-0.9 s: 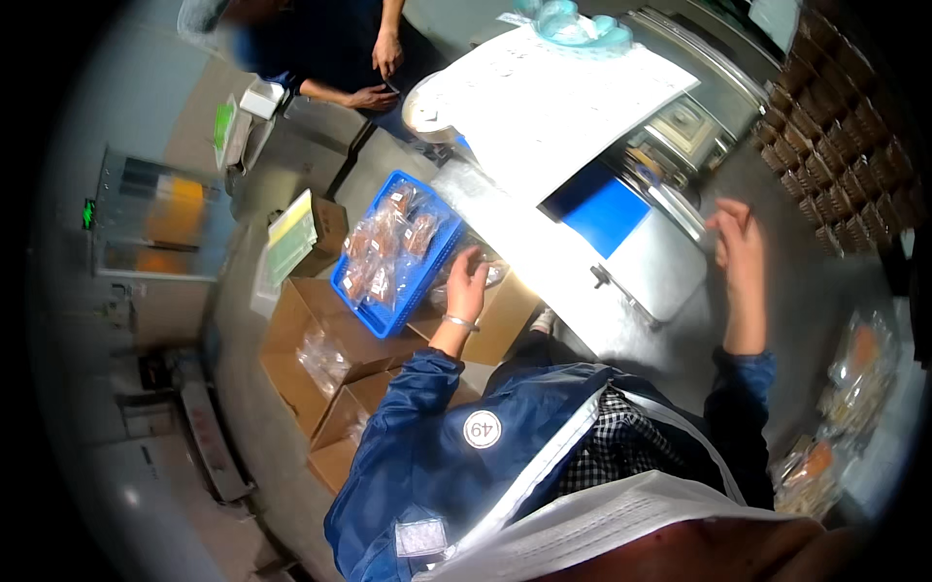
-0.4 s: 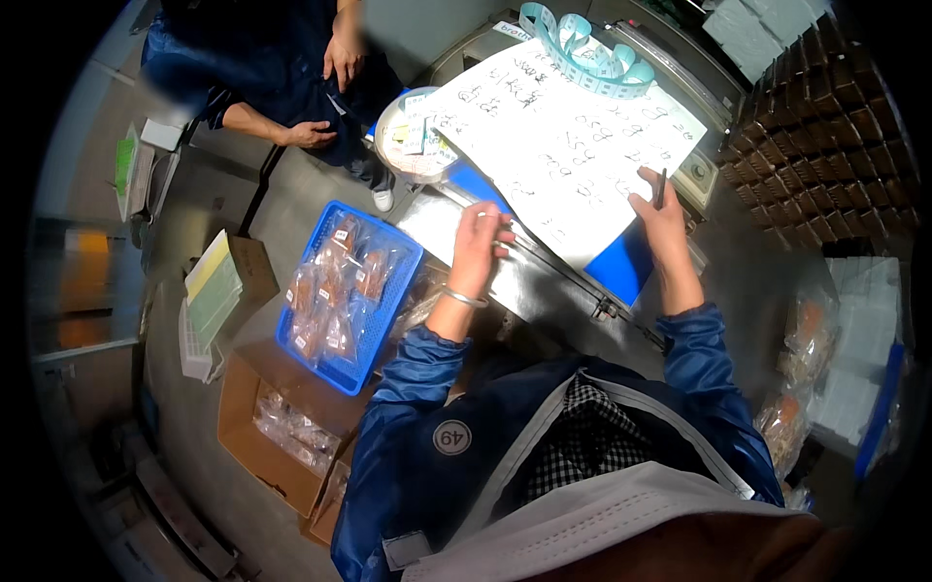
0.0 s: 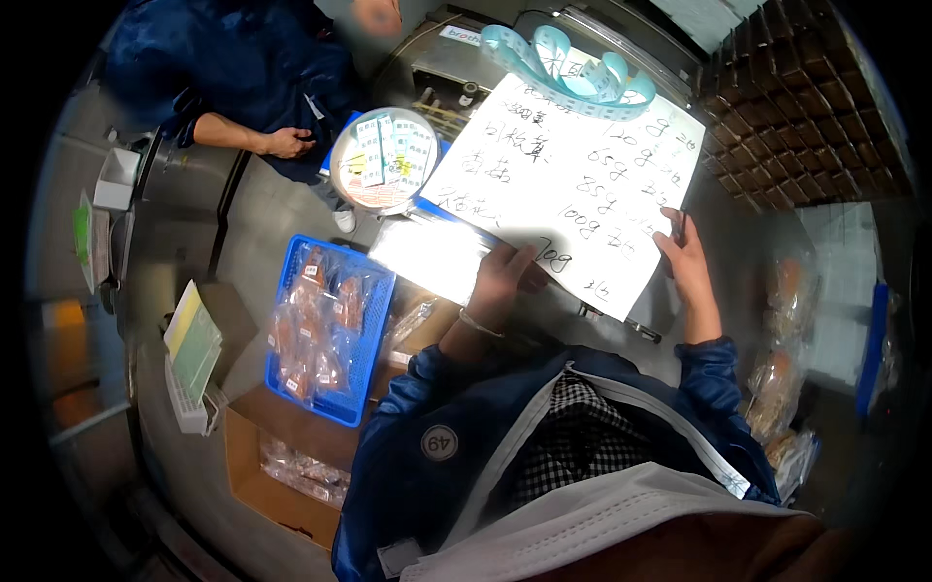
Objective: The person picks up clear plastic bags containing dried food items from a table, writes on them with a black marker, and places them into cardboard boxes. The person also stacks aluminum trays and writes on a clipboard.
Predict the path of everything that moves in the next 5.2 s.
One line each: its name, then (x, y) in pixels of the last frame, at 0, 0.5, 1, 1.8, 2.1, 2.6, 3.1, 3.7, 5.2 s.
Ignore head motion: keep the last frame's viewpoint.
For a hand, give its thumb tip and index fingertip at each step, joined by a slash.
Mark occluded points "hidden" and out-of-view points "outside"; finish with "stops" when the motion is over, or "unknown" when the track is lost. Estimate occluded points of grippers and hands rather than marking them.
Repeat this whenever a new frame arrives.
large white handwritten sheet: (568, 178) (569, 180) (567, 173) (571, 181) (571, 182) (569, 163) (567, 168) (574, 169) (541, 173)
light blue label strip: (568, 76) (563, 70) (562, 102) (560, 100) (561, 102) (563, 73) (559, 85) (564, 83) (546, 119)
black marker: (680, 226) hidden hidden (619, 127) (618, 130) (634, 107) (628, 113) (625, 111) (598, 63)
small white label sheets: (370, 151) (370, 151) (370, 151) (370, 151) (370, 151) (370, 151) (370, 151) (373, 159) (319, 134)
left hand: (536, 258)/(539, 250) (525, 252)/(535, 255) (513, 250)/(521, 262) (525, 244)/(533, 256) (525, 242)/(528, 254) (524, 214)/(519, 227) (412, 190)/(410, 192) (362, 169)/(357, 154) (317, 135)/(308, 144)
right hand: (661, 230)/(667, 211) (592, 112)/(596, 95) (620, 135)/(612, 129) (619, 137)/(621, 126) (619, 143)/(624, 128) (630, 119)/(633, 101) (615, 131)/(623, 101) (621, 131)/(619, 102) (549, 82)/(549, 64)

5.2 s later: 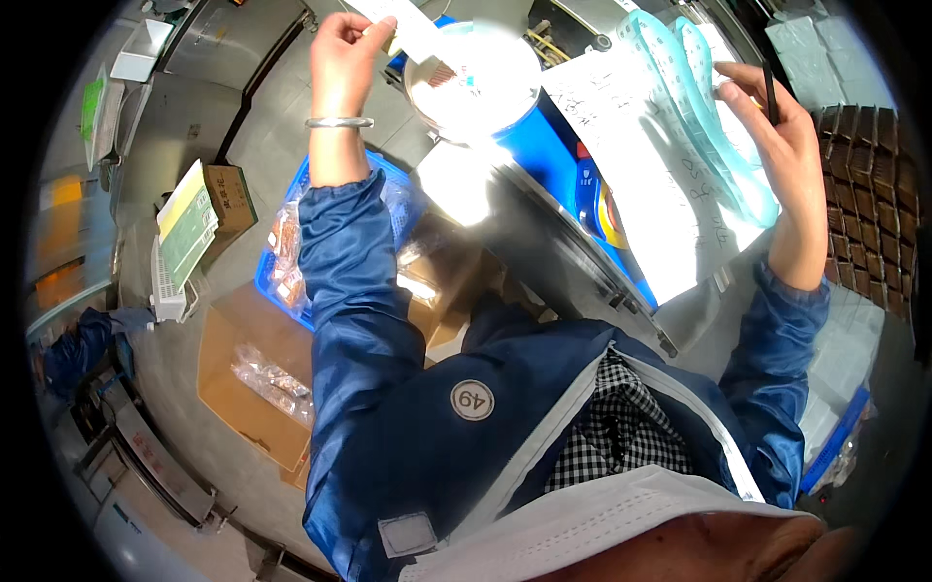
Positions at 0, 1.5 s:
light blue label strip: (696, 116) (689, 75)
black marker: (770, 95) (718, 91)
small white label sheets: (400, 22) (461, 56)
left hand: (399, 23)/(382, 30) (458, 53)/(455, 50)
right hand: (718, 84)/(715, 61) (672, 103)/(674, 107)

